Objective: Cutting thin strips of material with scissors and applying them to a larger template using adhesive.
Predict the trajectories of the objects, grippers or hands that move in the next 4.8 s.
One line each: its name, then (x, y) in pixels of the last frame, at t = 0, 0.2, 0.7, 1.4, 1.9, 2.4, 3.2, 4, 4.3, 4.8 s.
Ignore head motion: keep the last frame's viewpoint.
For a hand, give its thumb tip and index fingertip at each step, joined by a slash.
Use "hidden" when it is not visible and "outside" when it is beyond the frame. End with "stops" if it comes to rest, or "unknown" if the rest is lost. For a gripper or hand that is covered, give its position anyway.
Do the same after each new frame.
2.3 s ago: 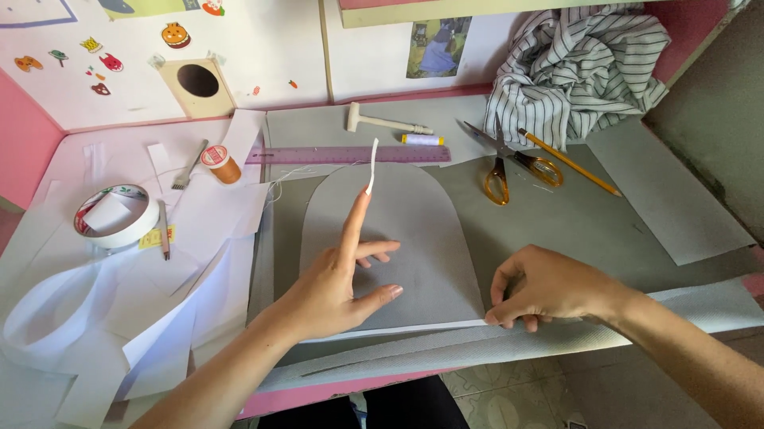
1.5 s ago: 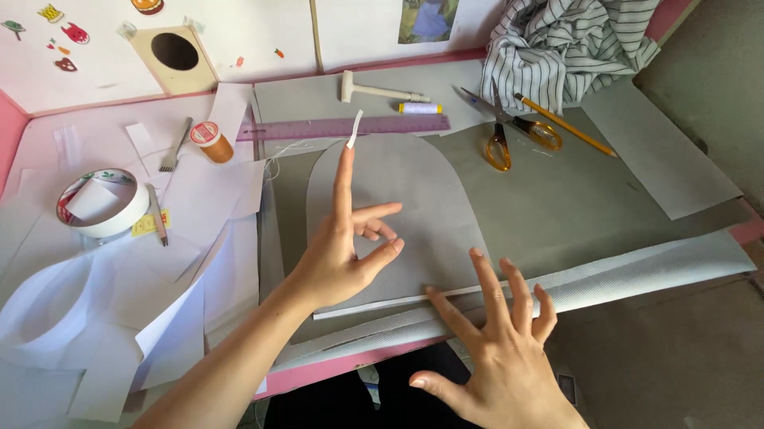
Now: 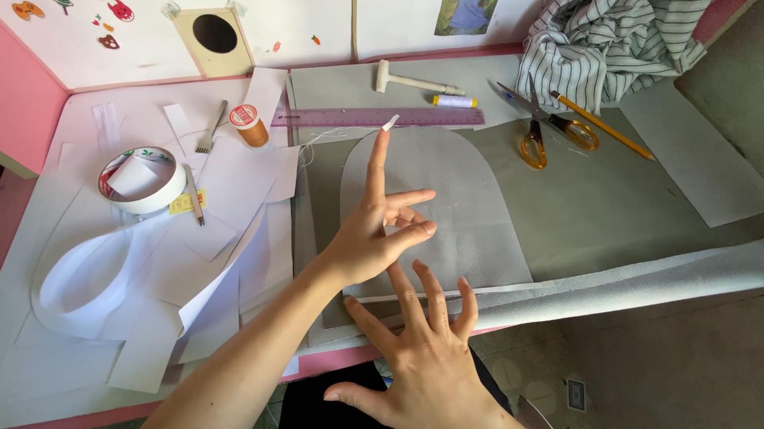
short thin white tape strip: (390, 123) (409, 124) (392, 107) (377, 128) (382, 141) (534, 212) (543, 223) stops
left hand: (435, 226)/(382, 131) (441, 240)/(402, 143) (401, 273)/(378, 134) (362, 314)/(365, 164) (361, 310)/(371, 170) (547, 218)/(532, 173) (550, 243)/(529, 196) stops
right hand: (324, 396)/(349, 299) (341, 377)/(363, 298) (365, 374)/(388, 292) (379, 360)/(401, 295) (529, 312)/(540, 282) (601, 197)/(592, 185) (557, 252)/(553, 201) (551, 256)/(557, 195) (554, 255)/(557, 192) (538, 269)/(548, 196)

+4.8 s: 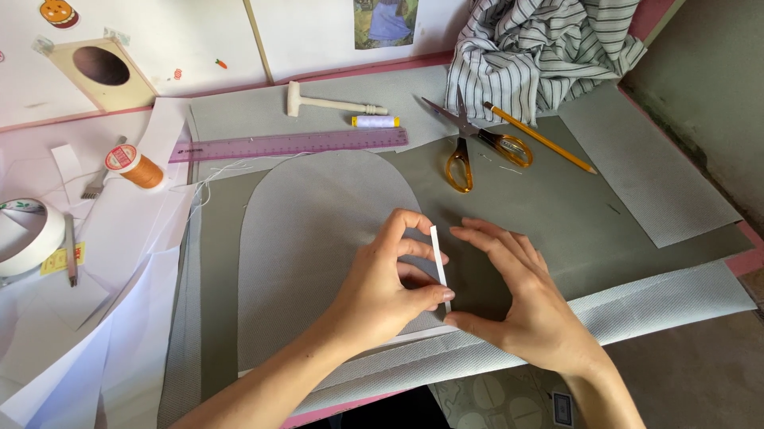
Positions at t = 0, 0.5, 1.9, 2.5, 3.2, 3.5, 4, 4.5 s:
left hand: (448, 295)/(432, 241) (442, 258)/(431, 240) (429, 243)/(427, 244) (430, 244)/(427, 240) (413, 221)/(400, 207) (426, 227)/(396, 208) (412, 224)/(408, 219) (428, 248)/(415, 228)
right hand: (447, 322)/(452, 237) (446, 323)/(450, 223) (446, 326)/(445, 285) (444, 325)/(432, 287) (445, 326)/(430, 286) (445, 325)/(429, 288) (444, 324)/(429, 289) (433, 271)/(448, 225)

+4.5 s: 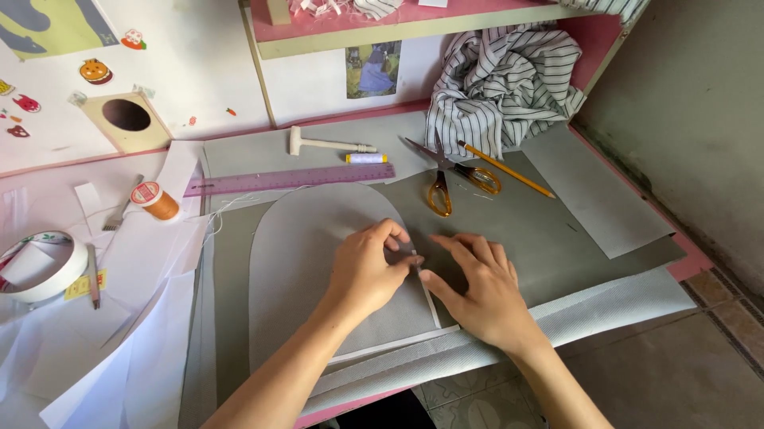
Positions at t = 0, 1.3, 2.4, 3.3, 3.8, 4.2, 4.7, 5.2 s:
gray arch-shaped fabric template: (322, 269) (322, 269) (326, 270) (280, 241) (264, 247) (252, 241) stops
orange-handled scissors: (448, 168) (448, 168) (448, 168) (448, 170) (435, 231) (409, 279) stops
left hand: (416, 262)/(404, 245) (439, 328)/(436, 291) (450, 371)/(427, 323) (375, 298)/(371, 261) (359, 261)/(353, 256) (350, 249)/(344, 246) (348, 261)/(345, 256) (350, 264)/(343, 262)
right hand: (422, 280)/(433, 241) (455, 337)/(447, 337) (482, 303)/(469, 304) (445, 193)/(471, 158) (448, 252)/(434, 224) (423, 301)/(403, 283) stops

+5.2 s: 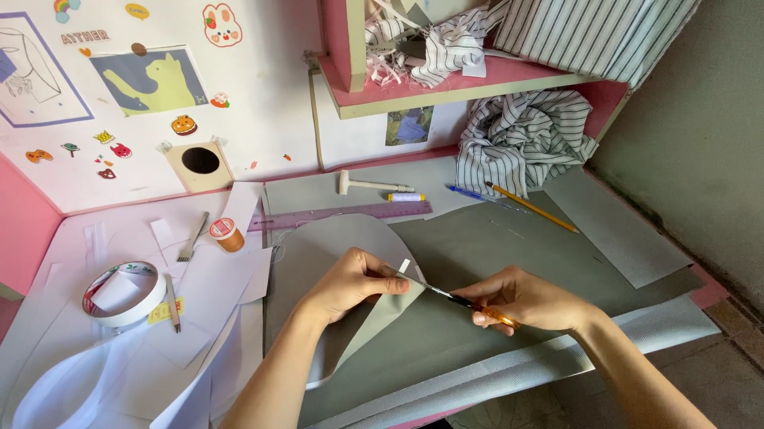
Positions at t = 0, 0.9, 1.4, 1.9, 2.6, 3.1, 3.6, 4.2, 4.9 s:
gray arch-shaped fabric template: (313, 272) (383, 316) stops
orange-handled scissors: (460, 300) (475, 267) (483, 254) (485, 259) (502, 244) stops
tiny white tape snippet: (405, 265) (422, 235) (429, 243) (424, 250) (453, 275) (444, 285) stops
left hand: (409, 289)/(401, 288) (479, 376)/(467, 366) (426, 252)/(417, 256) (430, 255)/(423, 255) (443, 268)/(441, 275) (441, 273)/(436, 281) (437, 276)/(436, 282) (452, 289)/(435, 269) (449, 282)/(436, 272)
right hand: (476, 320)/(453, 302) (491, 285)/(473, 254) (503, 259)/(488, 247) (508, 262)/(486, 251) (500, 266)/(518, 232) stops

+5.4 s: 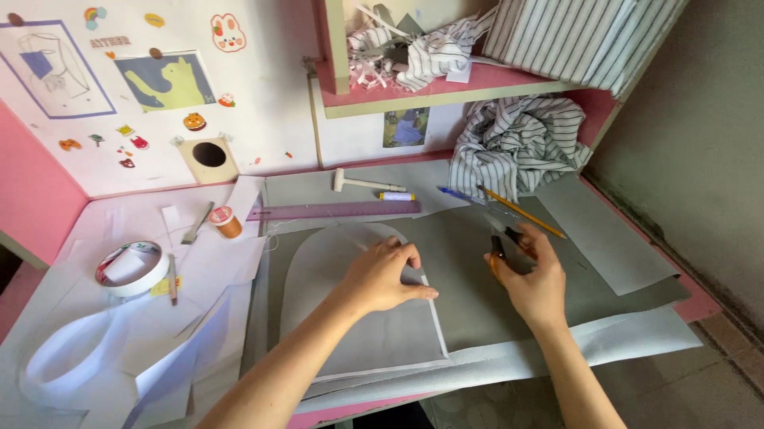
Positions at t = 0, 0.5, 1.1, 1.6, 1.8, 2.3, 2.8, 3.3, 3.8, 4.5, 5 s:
orange-handled scissors: (501, 237) (477, 253) (474, 252) (474, 251) (477, 253) (477, 255) (471, 243) stops
roll of white tape: (132, 267) (132, 267) (132, 267) (132, 267) (140, 266) (127, 195) (351, 248) (358, 234) (386, 238) (365, 261) (380, 249)
left hand: (430, 297)/(413, 271) (224, 259)/(232, 248) (162, 313)/(154, 299) (215, 346)/(230, 312) (141, 275)/(132, 249) (129, 224)/(123, 225) (328, 235)/(316, 259) (336, 247)/(346, 243) (353, 258)/(359, 252) (347, 242)/(361, 241) (360, 255)/(353, 245)
right hand: (488, 258)/(519, 227) (484, 263)/(493, 250) (478, 268)/(487, 258) (478, 270)/(485, 258) (479, 271)/(487, 257) (478, 273)/(484, 260) (359, 254)/(349, 233) (375, 219)/(359, 217) (378, 231)/(362, 222) (375, 241)/(359, 229) (393, 235)/(372, 220)

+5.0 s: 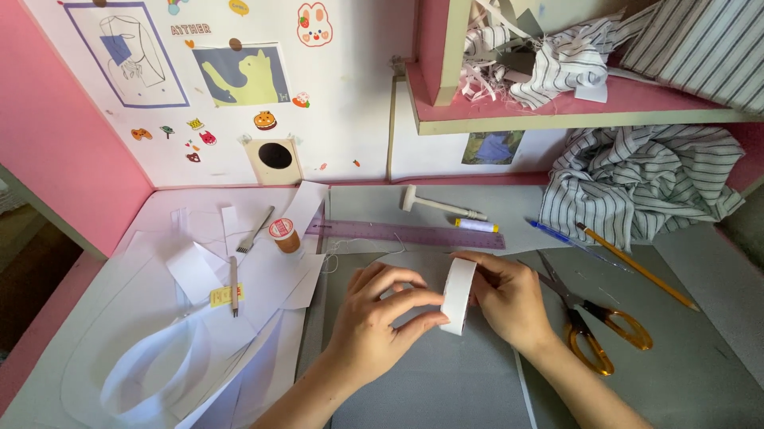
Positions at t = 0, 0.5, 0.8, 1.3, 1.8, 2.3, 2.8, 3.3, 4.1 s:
roll of white tape: (458, 296) (459, 292) (463, 296) (457, 283) (464, 252) (478, 227) (493, 228) (506, 224) (511, 217)
left hand: (446, 315)/(439, 303) (441, 308)/(439, 290) (440, 307)/(434, 302) (408, 283)/(407, 283) (357, 254)/(361, 260) (335, 248)/(337, 253) (315, 241)/(317, 244) (291, 236)/(293, 238) (300, 233)/(306, 235)
right hand: (476, 280)/(453, 259) (481, 275)/(461, 254) (478, 277)/(462, 256) (480, 273)/(465, 249) (482, 271)/(475, 243) (498, 244)/(491, 244) (516, 229)/(511, 239) (531, 227)/(542, 233) (546, 236)/(543, 233)

